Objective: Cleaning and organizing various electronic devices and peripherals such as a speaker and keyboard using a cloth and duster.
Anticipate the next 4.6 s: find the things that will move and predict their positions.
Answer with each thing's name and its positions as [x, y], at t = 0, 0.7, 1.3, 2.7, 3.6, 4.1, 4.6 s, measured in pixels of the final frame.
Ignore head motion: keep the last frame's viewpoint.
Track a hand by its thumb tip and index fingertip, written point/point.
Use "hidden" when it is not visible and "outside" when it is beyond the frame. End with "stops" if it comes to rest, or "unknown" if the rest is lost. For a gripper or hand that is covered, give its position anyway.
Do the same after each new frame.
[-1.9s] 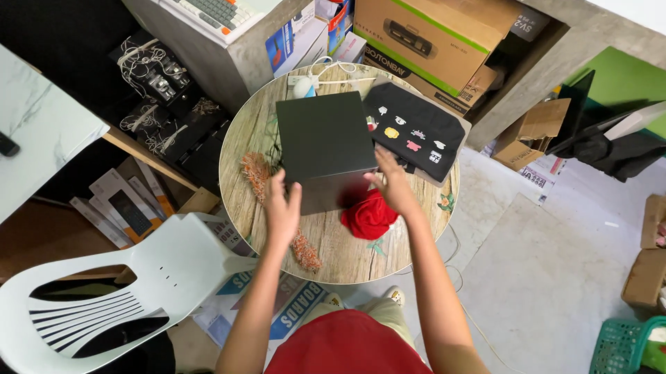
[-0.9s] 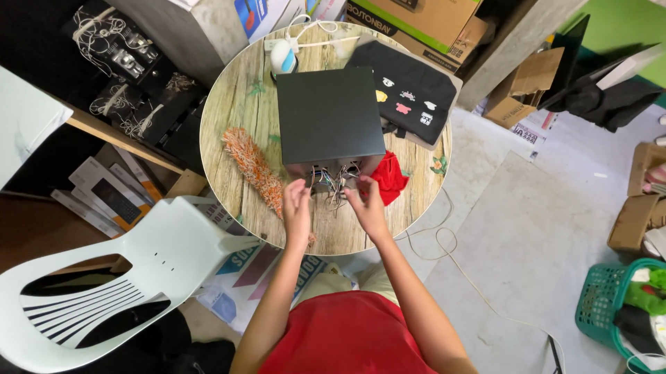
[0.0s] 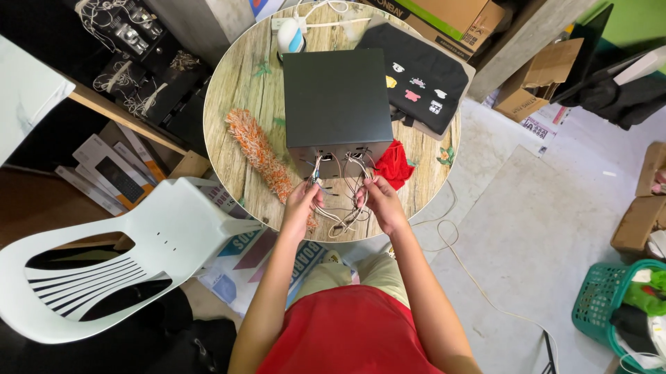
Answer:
bundle of speaker cables: [340, 197] [345, 186] [344, 199] [348, 168] [342, 178] [340, 173] [341, 173]
left hand: [315, 187]/[319, 189] [339, 182]/[345, 183] [328, 190]/[332, 188] [358, 174]/[358, 183] [337, 183]/[331, 172] [349, 184]/[342, 183] [348, 180]/[349, 182]
right hand: [368, 182]/[365, 185] [363, 191]/[363, 194] [360, 192]/[351, 195] [345, 210]/[349, 195] [351, 184]/[348, 176] [333, 200]/[333, 186] [350, 202]/[351, 194]

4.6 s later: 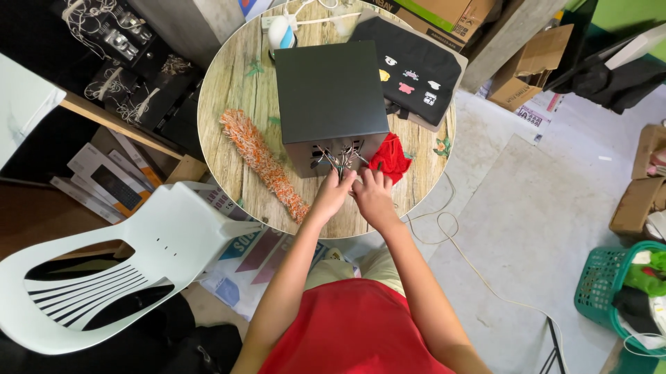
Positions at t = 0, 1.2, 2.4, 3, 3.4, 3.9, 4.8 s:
right hand: [352, 193]/[353, 185] [375, 179]/[384, 159] [348, 168]/[348, 156] [361, 168]/[361, 157] [345, 168]/[343, 154] [350, 167]/[354, 154] [363, 163]/[370, 161]

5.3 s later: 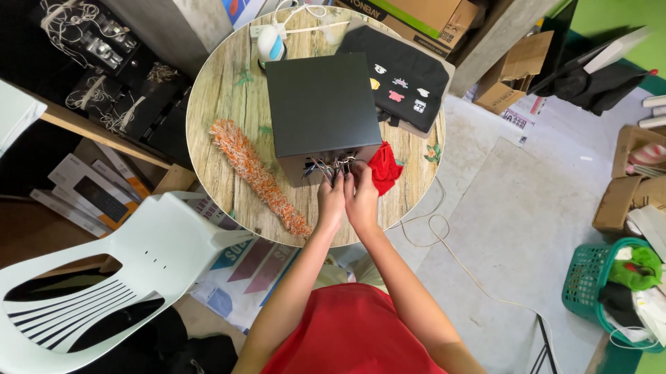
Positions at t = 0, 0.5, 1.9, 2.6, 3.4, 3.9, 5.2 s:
bundle of speaker cables: [334, 168] [334, 172] [341, 171] [343, 172] [331, 193] [296, 251] [296, 251]
orange and white fluffy duster: [258, 177] [258, 177] [258, 177] [258, 177] [258, 177] [258, 177] [233, 173]
left hand: [340, 174]/[343, 168] [340, 174]/[342, 169] [333, 177]/[326, 168] [332, 174]/[328, 171] [326, 185]/[318, 172] [287, 214]/[282, 209] [265, 227]/[268, 220]
right hand: [350, 175]/[354, 166] [351, 179]/[355, 166] [361, 182]/[362, 172] [347, 188]/[355, 171] [337, 192]/[355, 173] [350, 197]/[365, 181] [290, 216]/[294, 204]

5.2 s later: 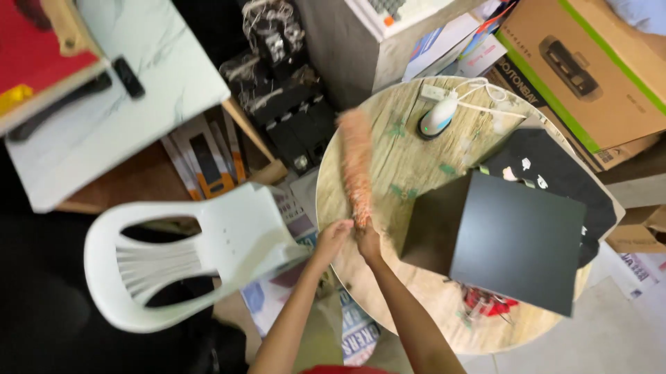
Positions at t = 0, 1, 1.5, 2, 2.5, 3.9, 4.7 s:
black box speaker: [499, 239] [499, 239] [499, 239] [499, 239] [499, 239] [352, 135] [335, 116]
orange and white fluffy duster: [357, 169] [343, 222] [403, 254] [461, 273] [558, 220] [384, 189] [420, 252]
left hand: [348, 230]/[352, 225] [354, 253]/[350, 239] [402, 283]/[397, 265] [449, 294]/[450, 277] [432, 223]/[413, 193] [304, 142]/[295, 132] [343, 229]/[347, 230]
right hand: [365, 228]/[370, 218] [378, 282]/[380, 266] [425, 323]/[425, 306] [444, 342]/[456, 328] [484, 243]/[488, 238] [358, 205]/[355, 199] [377, 287]/[385, 287]

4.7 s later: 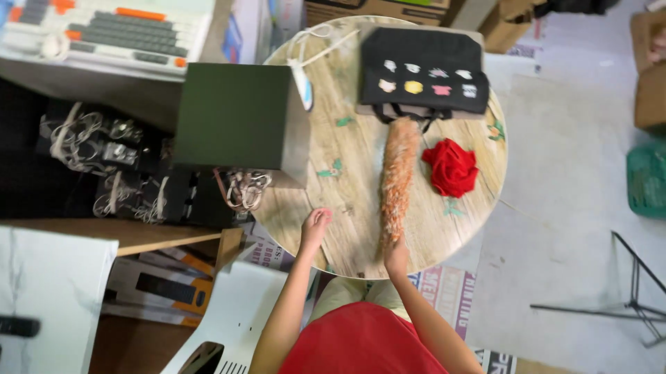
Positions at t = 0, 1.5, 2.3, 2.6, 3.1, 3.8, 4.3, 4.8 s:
orange and white fluffy duster: [398, 185] [530, 135] outside outside outside outside stops
red cloth: [451, 167] [536, 116] [636, 6] outside outside outside outside outside
left hand: [325, 213]/[329, 211] [474, 118]/[484, 111] [583, 9]/[592, 5] outside outside outside outside outside
right hand: [386, 237]/[393, 232] [535, 186]/[538, 184] [592, 49]/[588, 32] outside outside outside outside outside

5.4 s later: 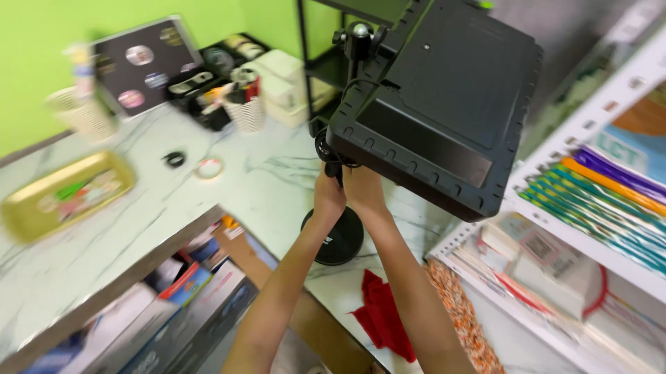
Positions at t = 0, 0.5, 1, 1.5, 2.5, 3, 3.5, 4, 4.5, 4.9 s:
black LED panel light on stand: [390, 135] [239, 167] outside outside outside outside outside outside outside outside
left hand: [346, 174]/[337, 157] [220, 243]/[184, 232] outside outside outside outside outside outside outside outside
right hand: [344, 160]/[346, 154] [202, 232]/[200, 226] outside outside outside outside outside outside outside outside

